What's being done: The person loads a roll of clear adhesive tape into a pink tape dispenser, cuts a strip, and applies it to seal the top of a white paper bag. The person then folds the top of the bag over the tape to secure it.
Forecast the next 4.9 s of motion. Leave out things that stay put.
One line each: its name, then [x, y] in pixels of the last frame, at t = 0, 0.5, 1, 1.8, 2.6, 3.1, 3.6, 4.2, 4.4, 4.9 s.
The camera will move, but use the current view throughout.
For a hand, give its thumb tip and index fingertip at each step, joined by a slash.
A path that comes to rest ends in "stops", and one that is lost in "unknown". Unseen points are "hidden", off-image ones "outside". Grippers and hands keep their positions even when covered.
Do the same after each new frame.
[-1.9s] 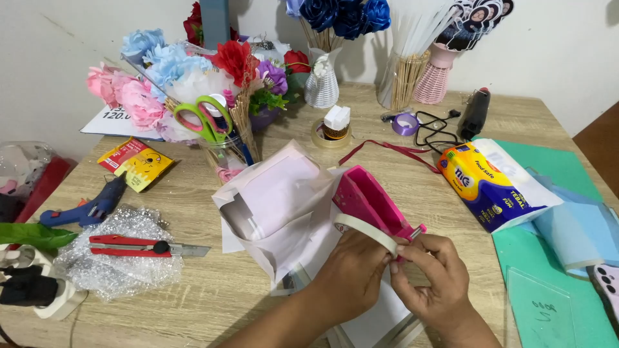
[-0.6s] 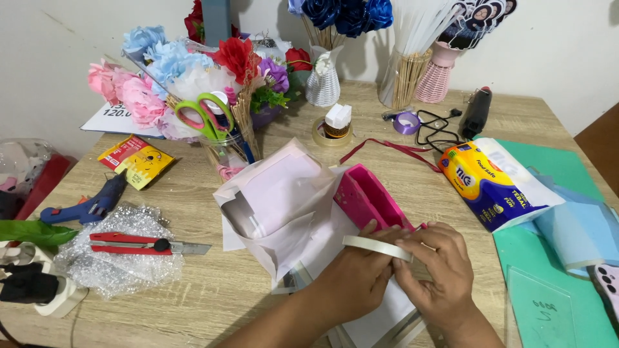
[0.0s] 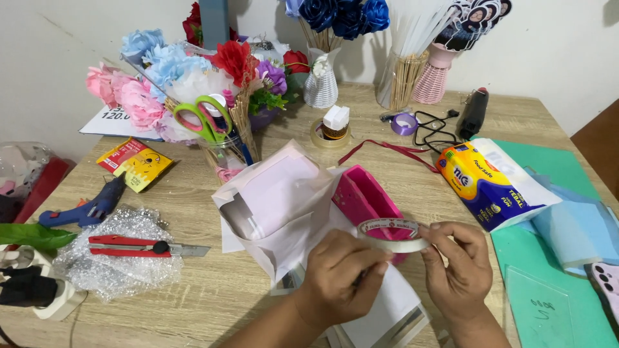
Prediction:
roll of clear adhesive tape: [393, 235] [394, 237] [394, 246] [398, 252] [395, 259] [397, 263] [398, 264] [393, 261] stops
left hand: [382, 262]/[387, 254] [380, 252]/[391, 237] [376, 250]/[398, 252] [381, 249]/[386, 238] [380, 255]/[401, 257] [393, 263]/[405, 260] [393, 267]/[400, 258] [401, 275]/[402, 250] [397, 271]/[399, 256] [404, 274]/[402, 241]
right hand: [426, 243]/[428, 229] [420, 247]/[425, 219] [409, 266]/[399, 265] [430, 271]/[421, 282] [407, 273]/[402, 267] [414, 271]/[407, 271] [420, 272]/[414, 276] [419, 273]/[409, 270] [420, 275]/[411, 276] [412, 269]/[406, 265]

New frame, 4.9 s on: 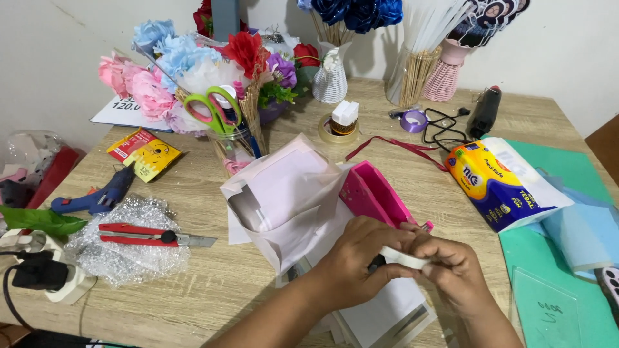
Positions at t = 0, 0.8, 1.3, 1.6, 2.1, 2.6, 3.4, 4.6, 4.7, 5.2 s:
left hand: [412, 273]/[412, 239] [398, 261]/[412, 254] [399, 263]/[410, 256] [399, 262]/[402, 238] [406, 268]/[406, 260] [398, 261]/[403, 253] [391, 259]/[402, 258] [402, 269]/[408, 257] [403, 267]/[407, 257] [394, 264]/[408, 257]
right hand: [420, 268]/[414, 264] [415, 268]/[406, 263] [413, 267]/[405, 267] [429, 267]/[418, 269] [411, 270]/[408, 274] [422, 272]/[418, 277] [415, 270]/[413, 271] [424, 272]/[421, 272] [421, 269]/[417, 268] [412, 268]/[410, 269]

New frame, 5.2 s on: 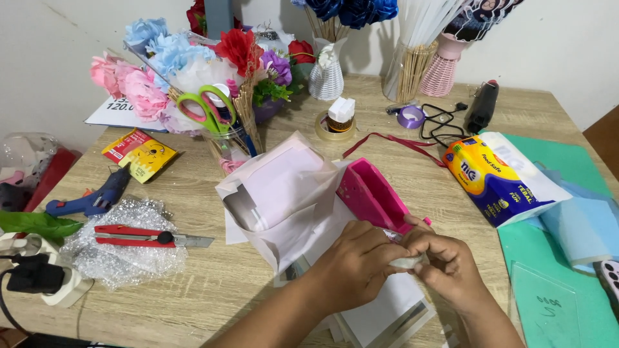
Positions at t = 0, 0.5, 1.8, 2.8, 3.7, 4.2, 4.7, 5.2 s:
left hand: [392, 261]/[406, 254] [396, 259]/[403, 247] [396, 264]/[403, 245] [409, 270]/[409, 243] [397, 257]/[410, 253] [398, 261]/[402, 252] [406, 266]/[404, 242] [389, 249]/[395, 235]
right hand: [410, 265]/[408, 266] [437, 265]/[431, 268] [443, 268]/[433, 270] [423, 271]/[415, 263] [413, 266]/[410, 264] [415, 264]/[413, 264] [422, 265]/[417, 263] [431, 267]/[423, 270]

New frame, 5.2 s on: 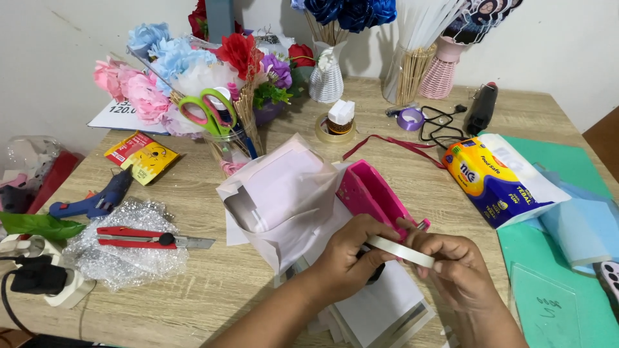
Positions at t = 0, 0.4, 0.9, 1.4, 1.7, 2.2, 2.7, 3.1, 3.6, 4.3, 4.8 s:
roll of clear adhesive tape: [400, 251] [404, 255] [403, 254] [404, 254] [403, 253] [404, 254] [396, 238] [391, 236] [392, 237] [401, 245] [397, 244]
left hand: [389, 250]/[395, 236] [390, 253]/[402, 240] [405, 261]/[408, 243] [398, 261]/[404, 250] [401, 263]/[403, 252] [396, 254]/[400, 250] [397, 249]/[395, 239] [398, 249]/[395, 236] [396, 250]/[392, 240] [403, 251]/[396, 237] [393, 254]/[402, 242]
right hand: [431, 268]/[423, 271] [434, 266]/[425, 265] [420, 264]/[417, 259] [430, 262]/[424, 258] [425, 262]/[420, 261] [428, 266]/[417, 262] [404, 248]/[417, 234] [401, 245]/[412, 240] [403, 245]/[411, 241] [419, 242]/[424, 243] [409, 255]/[432, 261]

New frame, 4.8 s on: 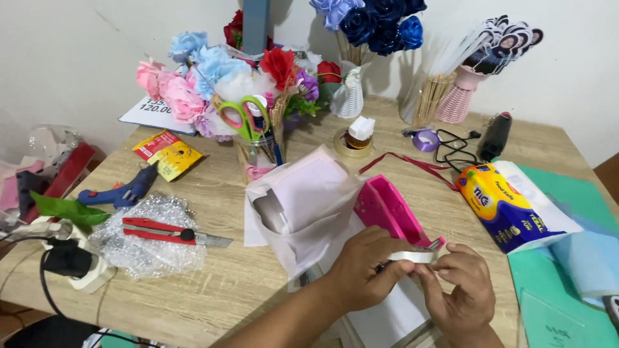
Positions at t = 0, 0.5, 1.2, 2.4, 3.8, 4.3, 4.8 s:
roll of clear adhesive tape: [412, 255] [406, 271] [403, 265] [99, 326] [241, 306] [232, 301] [221, 302]
red utility knife: [171, 233] [171, 233] [171, 233] [167, 208] hidden [307, 305] [267, 324]
left hand: [410, 263]/[418, 252] [403, 258]/[406, 260] [368, 254]/[382, 250] outside/[107, 339] [227, 318]/[233, 311] [218, 314]/[224, 308] [207, 320]/[209, 315]
right hand: [421, 268]/[444, 275] [416, 274]/[442, 279] [445, 311]/[470, 285] [185, 223]/[176, 203] unknown

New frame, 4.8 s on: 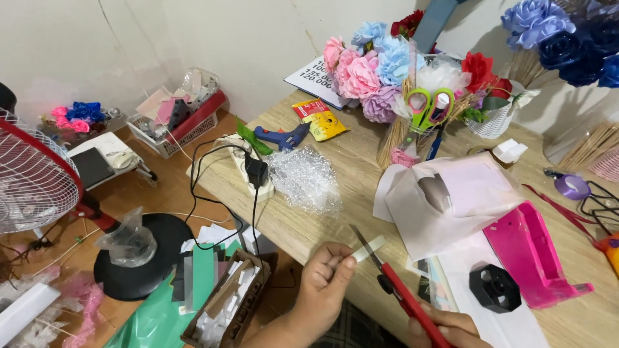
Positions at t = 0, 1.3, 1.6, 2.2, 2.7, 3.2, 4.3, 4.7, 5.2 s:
roll of clear adhesive tape: [366, 251] [419, 284] [501, 300] [523, 297] [536, 298] [533, 303] [555, 310] stops
red utility knife: [397, 285] [318, 206] stops
left hand: [351, 260]/[352, 257] [400, 273]/[403, 276] [493, 274]/[491, 282] [520, 276]/[518, 284] [533, 279]/[527, 287] [534, 285]/[528, 293] [570, 303]/[553, 305] [567, 305]/[553, 306] [570, 300]/[556, 301]
right hand: [407, 324]/[430, 340] [448, 311]/[462, 274] [491, 301]/[518, 299] [523, 297]/[542, 304] [534, 301]/[555, 306] [529, 302]/[552, 312] [546, 317]/[545, 316] [545, 318]/[545, 320] [547, 314]/[539, 310]

